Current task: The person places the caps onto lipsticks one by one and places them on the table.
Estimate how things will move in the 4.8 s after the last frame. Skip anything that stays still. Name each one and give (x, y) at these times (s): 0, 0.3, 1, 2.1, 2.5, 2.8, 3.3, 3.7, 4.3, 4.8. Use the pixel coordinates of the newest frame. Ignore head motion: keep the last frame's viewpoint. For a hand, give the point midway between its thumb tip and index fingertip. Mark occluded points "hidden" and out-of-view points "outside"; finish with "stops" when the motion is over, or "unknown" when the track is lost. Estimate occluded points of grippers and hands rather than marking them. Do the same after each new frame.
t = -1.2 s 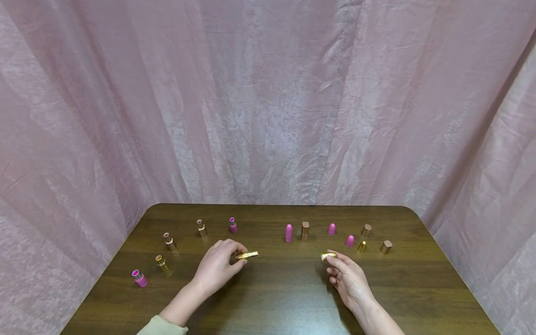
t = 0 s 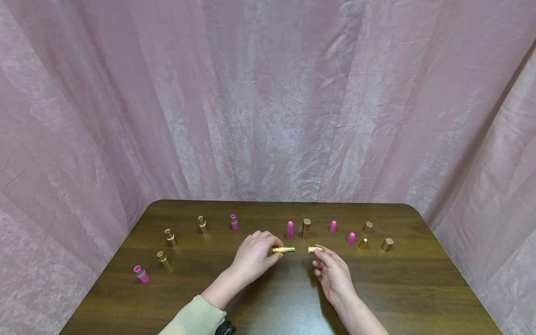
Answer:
gold lipstick tube: (283, 249) (286, 250) (290, 252) (290, 255) (288, 256) (283, 256) (273, 248) (269, 239) (273, 236) (273, 235)
gold bullet-shaped lipstick cap: (316, 249) (310, 251) (305, 252) (301, 255) (299, 255) (292, 254) (279, 243) (271, 232) (273, 229) (273, 228)
left hand: (279, 252) (283, 252) (286, 254) (289, 255) (286, 257) (282, 255) (273, 249) (268, 240) (271, 236) (272, 236)
right hand: (312, 247) (307, 249) (301, 250) (298, 253) (296, 254) (292, 253) (300, 254) (315, 258) (321, 266) (320, 267)

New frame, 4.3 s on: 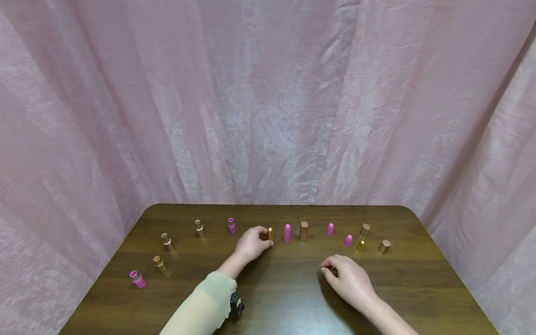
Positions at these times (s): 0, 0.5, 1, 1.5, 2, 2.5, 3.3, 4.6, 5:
gold bullet-shaped lipstick cap: (360, 246) (360, 246) (360, 246) (360, 246) (361, 245) (360, 246) (338, 249) (328, 255) (328, 256)
left hand: (269, 239) (270, 238) (259, 243) (260, 260) (270, 280) (268, 281) (238, 272) (161, 260) (161, 264)
right hand: (319, 268) (318, 269) (334, 265) (361, 250) (359, 242) (356, 245) (333, 249) (323, 253) (322, 254)

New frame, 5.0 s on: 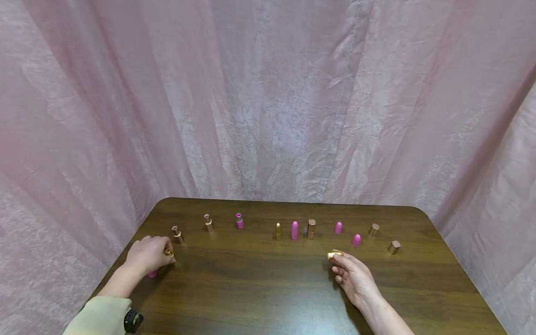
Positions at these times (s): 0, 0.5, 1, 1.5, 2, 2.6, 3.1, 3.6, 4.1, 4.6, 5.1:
gold lipstick tube: (170, 254) (192, 245) (238, 251) (268, 255) (279, 253) (287, 253) (289, 251) stops
gold bullet-shaped lipstick cap: (335, 255) (334, 255) (335, 256) (332, 255) (322, 254) (316, 253) (311, 252) (307, 252) stops
left hand: (171, 257) (194, 246) (239, 253) (264, 259) (276, 254) (283, 254) (286, 252) (287, 252) (289, 253) stops
right hand: (330, 253) (329, 252) (329, 253) (327, 253) (318, 252) (312, 251) (307, 249) (304, 250) stops

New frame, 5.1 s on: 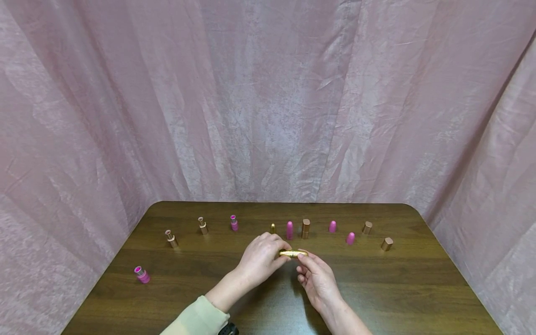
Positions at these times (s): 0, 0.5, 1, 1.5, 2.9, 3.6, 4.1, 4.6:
gold lipstick tube: (287, 253) (283, 258) (275, 254) (258, 245) (258, 237) stops
gold bullet-shaped lipstick cap: (300, 254) (294, 255) (280, 249) (260, 239) (258, 230) stops
left hand: (287, 255) (284, 258) (272, 254) (257, 245) (254, 237) (257, 256) (282, 269) (309, 280)
right hand: (296, 252) (291, 253) (290, 253) (304, 253) (318, 257) (351, 244) (385, 234) (383, 237)

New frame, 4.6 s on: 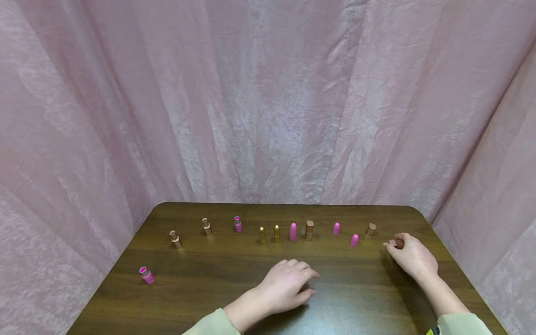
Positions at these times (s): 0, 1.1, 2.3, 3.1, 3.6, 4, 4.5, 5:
rose-gold lipstick tube: (207, 226) (207, 226) (207, 226) (207, 226) (206, 225) (206, 225) (210, 221) (225, 227)
rose-gold square lipstick cap: (391, 245) (388, 240) (333, 254) (328, 255) (325, 258) (326, 258) stops
left hand: (313, 282) (311, 281) (258, 259) (203, 221) (204, 226) (207, 227) (210, 223) (223, 232)
right hand: (387, 240) (380, 239) (328, 249) (326, 254) (322, 257) (324, 257) stops

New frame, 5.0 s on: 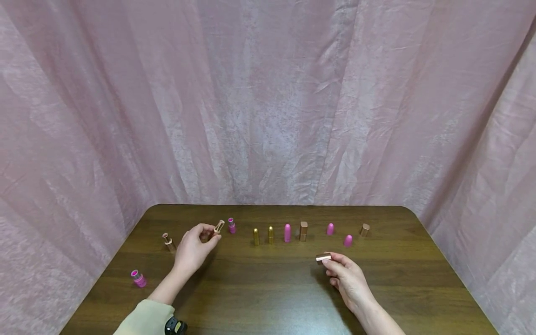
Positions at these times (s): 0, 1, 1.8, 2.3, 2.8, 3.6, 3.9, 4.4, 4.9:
rose-gold lipstick tube: (218, 229) (260, 256) (281, 259) (281, 260) (281, 260) (280, 262) (277, 263) (266, 261) (239, 247)
rose-gold square lipstick cap: (323, 258) (319, 255) (304, 258) (302, 258) (299, 259) (294, 261) (290, 262) (276, 258) (241, 240)
left hand: (216, 233) (259, 260) (277, 261) (279, 261) (280, 261) (281, 262) (280, 264) (269, 261) (240, 246)
right hand: (321, 257) (317, 254) (302, 256) (300, 257) (296, 258) (293, 260) (292, 260) (288, 260) (298, 260)

